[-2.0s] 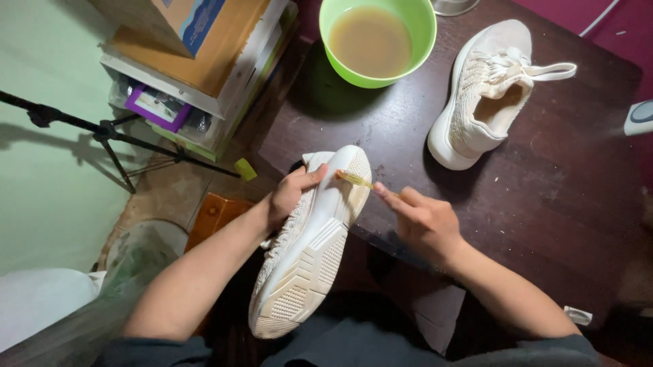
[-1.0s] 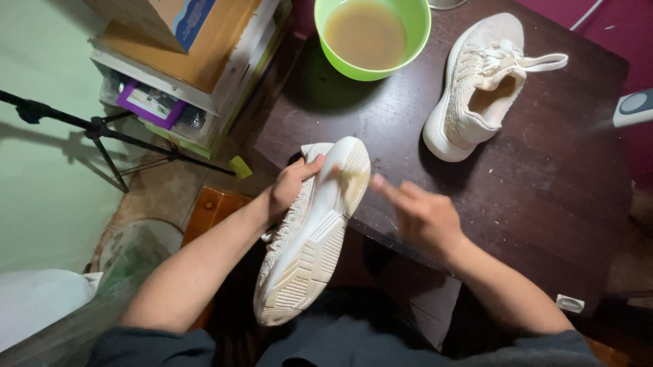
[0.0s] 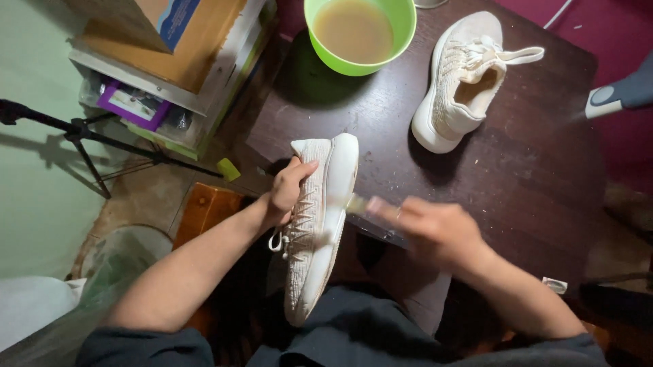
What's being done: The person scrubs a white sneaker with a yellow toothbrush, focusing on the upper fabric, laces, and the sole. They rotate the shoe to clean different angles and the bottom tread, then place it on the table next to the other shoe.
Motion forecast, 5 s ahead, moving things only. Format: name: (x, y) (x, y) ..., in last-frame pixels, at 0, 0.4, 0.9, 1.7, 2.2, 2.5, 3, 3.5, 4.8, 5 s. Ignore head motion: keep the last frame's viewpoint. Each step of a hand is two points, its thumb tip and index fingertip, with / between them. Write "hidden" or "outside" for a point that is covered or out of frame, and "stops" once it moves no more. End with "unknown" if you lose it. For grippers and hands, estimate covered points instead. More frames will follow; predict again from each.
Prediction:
white knit sneaker: (318, 226) (323, 229) (323, 229) (306, 231) (307, 227) (311, 223) (299, 198) (302, 192) (296, 184) (290, 175)
yellow toothbrush: (363, 206) (362, 214) (370, 180) (335, 237) (367, 181) (366, 184) (319, 287) (329, 243) (318, 329) (341, 238)
left hand: (321, 166)/(319, 158) (326, 175)/(326, 167) (323, 173)/(324, 168) (313, 145)/(327, 165) (306, 142)/(318, 159) (312, 138)/(325, 156) (273, 128)/(289, 138) (263, 126)/(286, 136) (254, 107)/(283, 112) (234, 103)/(255, 111)
right hand: (412, 225)/(372, 207) (413, 231)/(373, 216) (416, 202)/(379, 182) (381, 244)/(354, 239) (406, 207)/(377, 186) (399, 214)/(373, 189) (363, 288)/(330, 283) (363, 267)/(342, 251) (364, 316)/(328, 326) (374, 266)/(352, 245)

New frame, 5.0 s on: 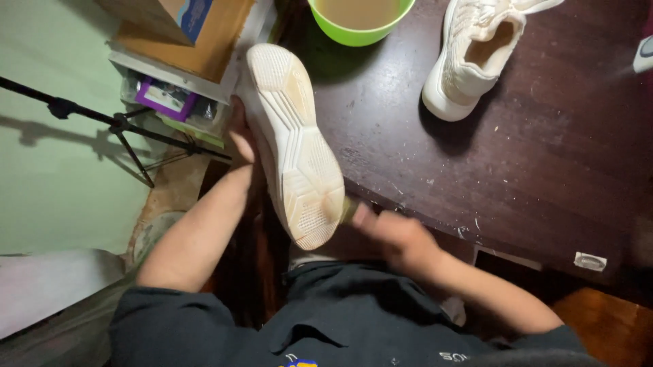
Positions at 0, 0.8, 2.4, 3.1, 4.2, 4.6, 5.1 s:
white knit sneaker: (296, 148) (308, 170) (363, 213) (449, 149) (548, 83) (554, 58) (539, 58)
white knit sneaker: (474, 51) (474, 51) (474, 51) (474, 51) (477, 44) (484, 44) (490, 40)
yellow toothbrush: (347, 209) (357, 136) (603, 174) (496, 260) (626, 117) (593, 87) (563, 77)
left hand: (237, 77)/(260, 87) (268, 114)/(320, 97) (370, 206)/(410, 212) (463, 238)/(480, 229) (475, 96)/(468, 78) (484, 81)/(463, 78) (471, 114)/(483, 68)
right hand: (381, 237)/(357, 215) (385, 164)/(365, 142) (567, 194)/(554, 163) (432, 253)/(456, 243) (523, 137)/(571, 122) (512, 108)/(557, 94) (503, 104)/(551, 78)

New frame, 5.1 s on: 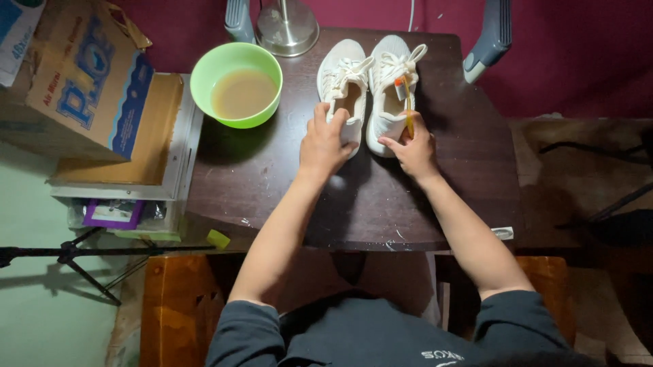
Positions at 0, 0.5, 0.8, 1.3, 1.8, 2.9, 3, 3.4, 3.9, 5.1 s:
white knit sneaker: (343, 97) (338, 95) (338, 95) (340, 89) (282, 161) (271, 188) (270, 189) (269, 191) (276, 198) (269, 191)
yellow toothbrush: (407, 106) (496, 154) (518, 152) (508, 153) (510, 155) (312, 186) (280, 229) (272, 236) (348, 133) (323, 185)
left hand: (355, 152)/(345, 118) (331, 196)/(329, 150) (357, 151)/(351, 111) (361, 131)/(345, 121) (230, 163)/(228, 180) (218, 210)/(218, 225) (218, 211)/(219, 225) (218, 205)/(219, 219) (216, 207)/(217, 221) (209, 205)/(211, 215)
right hand: (377, 136)/(400, 108) (489, 182)/(493, 157) (507, 172)/(512, 159) (497, 173)/(501, 159) (496, 173)/(498, 158) (328, 247)/(321, 199) (312, 254)/(296, 224) (320, 253)/(286, 231) (365, 180)/(350, 153) (339, 214)/(329, 196)

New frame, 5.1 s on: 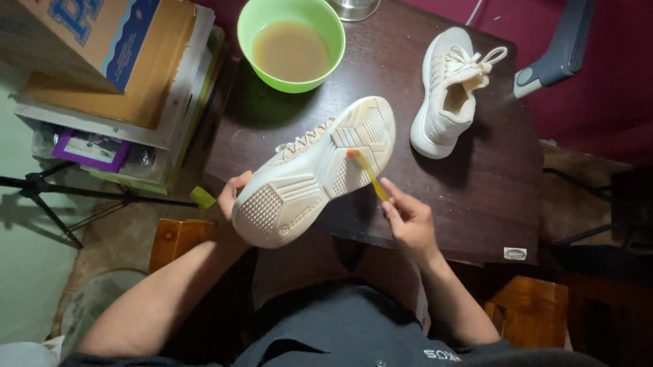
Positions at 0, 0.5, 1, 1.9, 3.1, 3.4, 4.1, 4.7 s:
yellow toothbrush: (371, 176) (375, 173) (380, 160) (352, 194) (364, 194) (383, 176) (362, 201) (359, 205)
left hand: (240, 172)/(240, 185) (237, 173)/(237, 184) (236, 175)/(236, 185) (230, 174)/(231, 182) (227, 174)/(227, 181) (230, 173)/(229, 179) stops
right hand: (382, 210)/(378, 190) (384, 206)/(369, 202) (391, 204)/(387, 187) (366, 243)/(353, 220) (369, 250)/(358, 236) (370, 248)/(359, 234) (364, 252)/(352, 236) (365, 252)/(353, 236)

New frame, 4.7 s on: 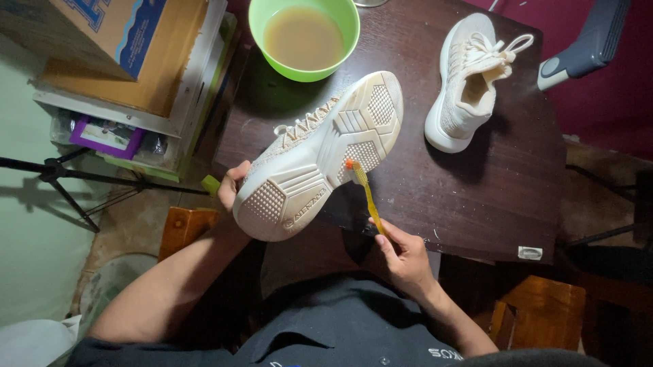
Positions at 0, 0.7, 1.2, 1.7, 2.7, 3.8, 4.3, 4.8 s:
white knit sneaker: (316, 155) (316, 155) (321, 159) (326, 162) (316, 153) (320, 157) (328, 163) (321, 173)
yellow toothbrush: (368, 197) (371, 202) (374, 204) (406, 166) (292, 249) (315, 247) (377, 197) (372, 203)
left hand: (243, 159)/(241, 163) (242, 160)/(239, 163) (242, 161)/(239, 165) (249, 163)/(244, 166) (240, 149)/(236, 153) (254, 148)/(266, 152) (260, 149)/(285, 153) (257, 143)/(298, 156)
right hand: (373, 244)/(362, 228) (382, 247)/(372, 230) (387, 244)/(377, 226) (391, 206)/(381, 187) (354, 250)/(343, 245) (380, 248)/(365, 255) (394, 246)/(383, 253) (411, 245)/(393, 222)

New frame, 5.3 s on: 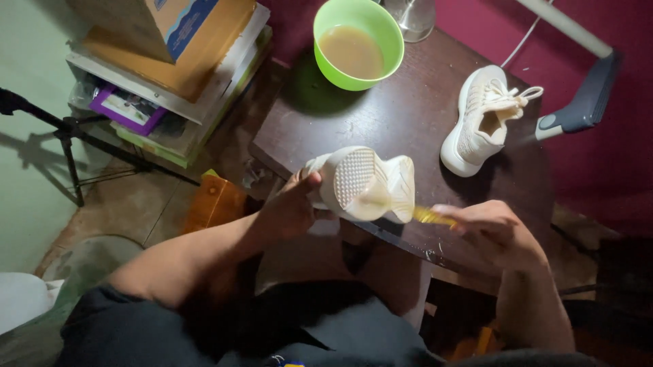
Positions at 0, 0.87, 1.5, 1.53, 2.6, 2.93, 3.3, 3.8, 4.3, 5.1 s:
white knit sneaker: (359, 186) (332, 213) (328, 221) (327, 220) (336, 206) (335, 213) (333, 213) stops
yellow toothbrush: (420, 214) (399, 195) (363, 214) (361, 219) (369, 219) (355, 208) (364, 199) (355, 207) (359, 196) (365, 199)
left hand: (314, 179)/(339, 168) (325, 168)/(324, 171) (338, 208)/(327, 182) (338, 202)/(328, 179) (324, 158)/(324, 165) (338, 169)/(327, 171) (336, 166)/(331, 167) (335, 168)/(334, 166) (338, 174)/(333, 167) (343, 182)/(329, 168)
right hand: (460, 227)/(442, 208) (422, 236)/(412, 204) (402, 240)/(386, 231) (399, 240)/(384, 233) (382, 246)/(381, 224) (378, 237)/(371, 217) (381, 238)/(375, 213) (379, 242)/(374, 214) (377, 238)/(372, 212) (370, 244)/(369, 215)

